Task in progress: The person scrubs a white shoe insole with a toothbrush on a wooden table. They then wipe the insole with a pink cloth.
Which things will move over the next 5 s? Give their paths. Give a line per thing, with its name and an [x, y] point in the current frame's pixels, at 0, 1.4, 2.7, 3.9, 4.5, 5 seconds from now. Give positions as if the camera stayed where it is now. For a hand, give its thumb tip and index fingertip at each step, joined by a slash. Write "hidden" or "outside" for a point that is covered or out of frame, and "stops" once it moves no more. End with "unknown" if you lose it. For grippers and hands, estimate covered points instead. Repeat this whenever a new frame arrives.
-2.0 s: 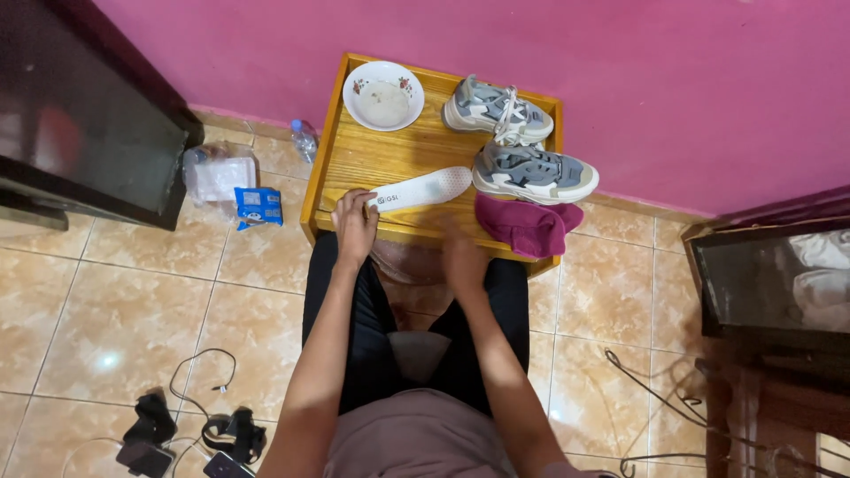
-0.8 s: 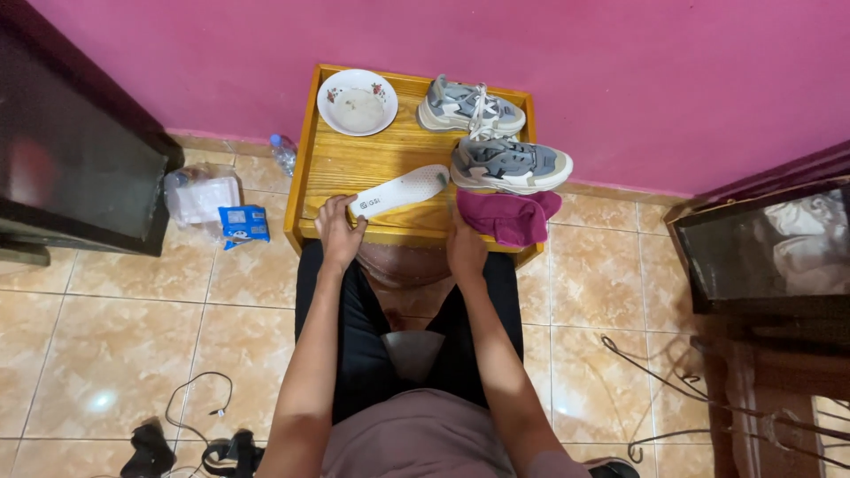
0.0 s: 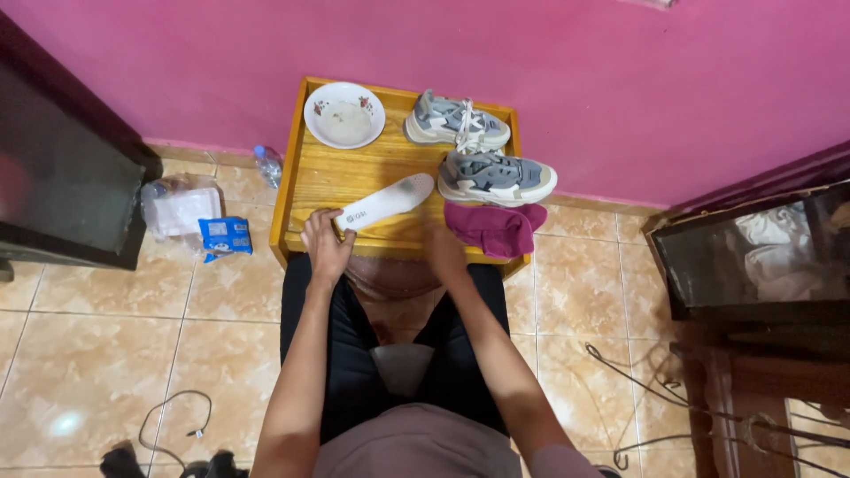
teal toothbrush: [421, 215] [413, 208] [397, 182] [374, 231] [372, 243] [437, 215]
left hand: [349, 233]/[341, 213] [342, 230]/[340, 213] [341, 218]/[336, 202] [351, 229]/[340, 205] stops
right hand: [427, 236]/[424, 229] [417, 229]/[416, 208] [410, 199]/[414, 194] [383, 243]/[376, 234] [389, 261]/[382, 251] [450, 237]/[446, 228]

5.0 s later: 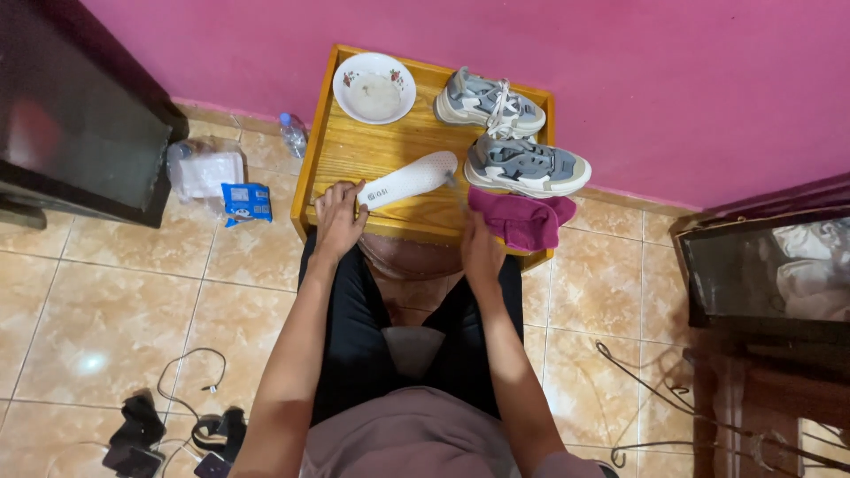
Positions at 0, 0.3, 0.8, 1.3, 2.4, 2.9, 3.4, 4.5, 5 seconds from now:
teal toothbrush: [460, 199] [426, 214] [453, 184] [419, 215] [438, 219] [438, 219] [438, 219] [416, 211] [429, 207]
right hand: [471, 224]/[467, 214] [448, 236]/[445, 229] [454, 210]/[452, 197] [440, 239]/[438, 222] unknown

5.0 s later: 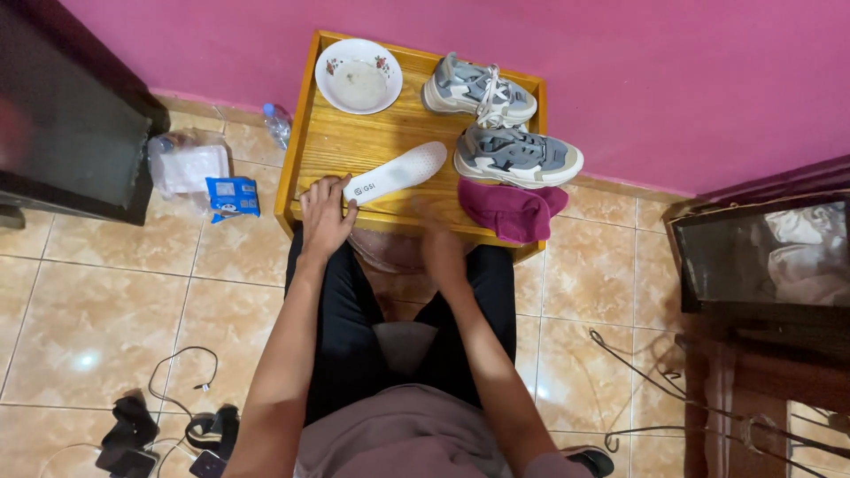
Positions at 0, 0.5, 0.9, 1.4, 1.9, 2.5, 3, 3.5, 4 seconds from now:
teal toothbrush: [416, 199] [434, 198] [415, 207] [450, 189] [407, 196] [378, 218] [433, 196] [427, 186] [422, 206]
right hand: [423, 233]/[415, 216] [442, 238]/[435, 220] [426, 245]/[421, 216] [457, 226]/[454, 196] [412, 234]/[408, 205] [403, 250]/[391, 219] [437, 230]/[434, 203] [438, 212]/[435, 195] [438, 240]/[435, 211]

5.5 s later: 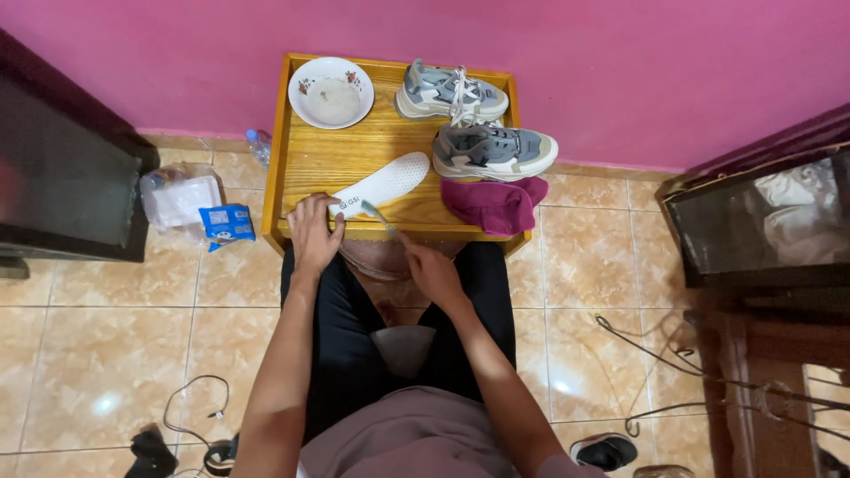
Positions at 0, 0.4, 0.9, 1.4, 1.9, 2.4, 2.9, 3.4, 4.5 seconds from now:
white shoe insole: [381, 185] [382, 184] [381, 186] [381, 184] [381, 186] [381, 188] [362, 168] [328, 178] [339, 201]
teal toothbrush: [388, 227] [393, 219] [429, 196] [426, 187] [416, 207] [442, 199] [431, 219] [399, 202] [348, 102]
left hand: [341, 216]/[338, 203] [340, 216]/[338, 204] [341, 215]/[338, 203] [341, 216]/[338, 202] [341, 214]/[337, 201] [341, 215]/[338, 202] [331, 206]/[324, 186] [299, 219]/[287, 208] [301, 223]/[307, 210]
right hand: [416, 252]/[408, 235] [414, 249]/[405, 241] [429, 229]/[427, 214] [423, 209]/[420, 186] [429, 234]/[426, 211] [444, 233]/[441, 209] [439, 261]/[439, 237] [412, 227]/[408, 208] [436, 201]/[442, 176]

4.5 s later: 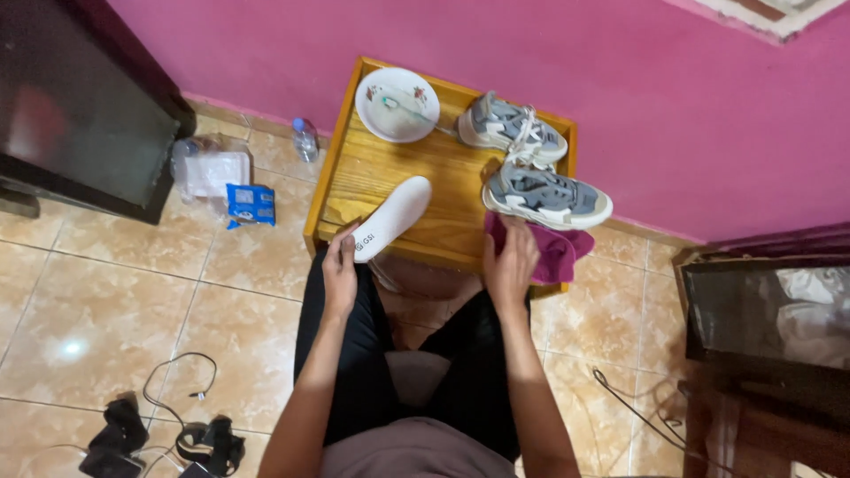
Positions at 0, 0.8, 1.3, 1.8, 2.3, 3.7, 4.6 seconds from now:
white shoe insole: [390, 219] [421, 216] [427, 202] [426, 193] [425, 187] [427, 189] [432, 205]
pink cloth: [547, 248] [449, 215] [439, 230] [428, 233] [443, 215] [423, 231] [427, 229]
left hand: [349, 234]/[356, 221] [387, 220]/[386, 207] [376, 217]/[379, 209] [378, 225]/[377, 208] [378, 227]/[378, 200] [380, 218]/[380, 202] [382, 216]/[378, 211]
right hand: [486, 237]/[499, 214] [463, 223]/[465, 219] [407, 226]/[400, 217] [393, 223]/[377, 201] [420, 203]/[405, 189] [386, 227]/[379, 219] [395, 216]/[392, 212]

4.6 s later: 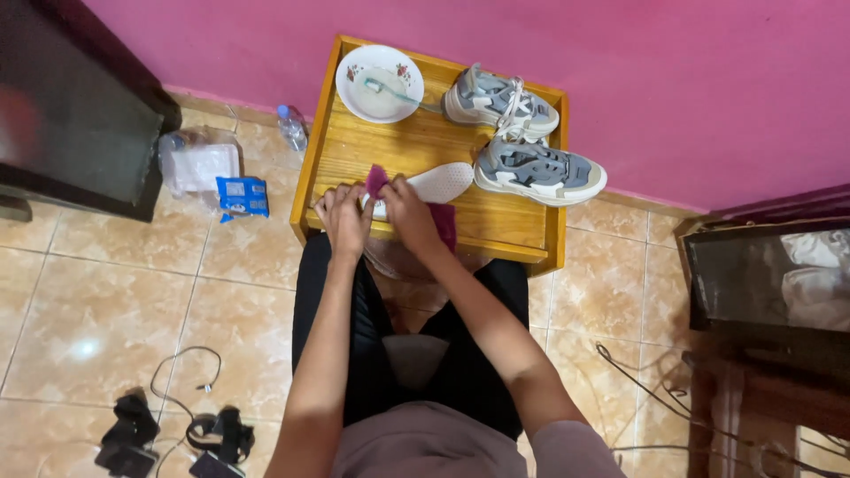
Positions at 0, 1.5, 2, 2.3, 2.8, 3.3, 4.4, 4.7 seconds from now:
white shoe insole: [424, 187] [418, 194] [422, 193] [413, 196] [425, 195] [404, 178] [407, 170] [395, 180]
pink cloth: [420, 212] [453, 216] [406, 221] [430, 217] [489, 221] [485, 223] [369, 183] [446, 143]
left hand: [372, 201]/[367, 196] [374, 202]/[370, 195] [362, 197]/[364, 196] [364, 197]/[367, 197] [397, 221]/[401, 202] [375, 196]/[367, 172] [371, 208]/[360, 202] [368, 207]/[358, 201]
right hand: [386, 200]/[382, 196] [466, 200]/[468, 191] [380, 219]/[372, 209] [439, 221]/[424, 210] [484, 229]/[505, 207] [491, 229]/[487, 218] [388, 198]/[363, 173] [446, 163]/[446, 139]

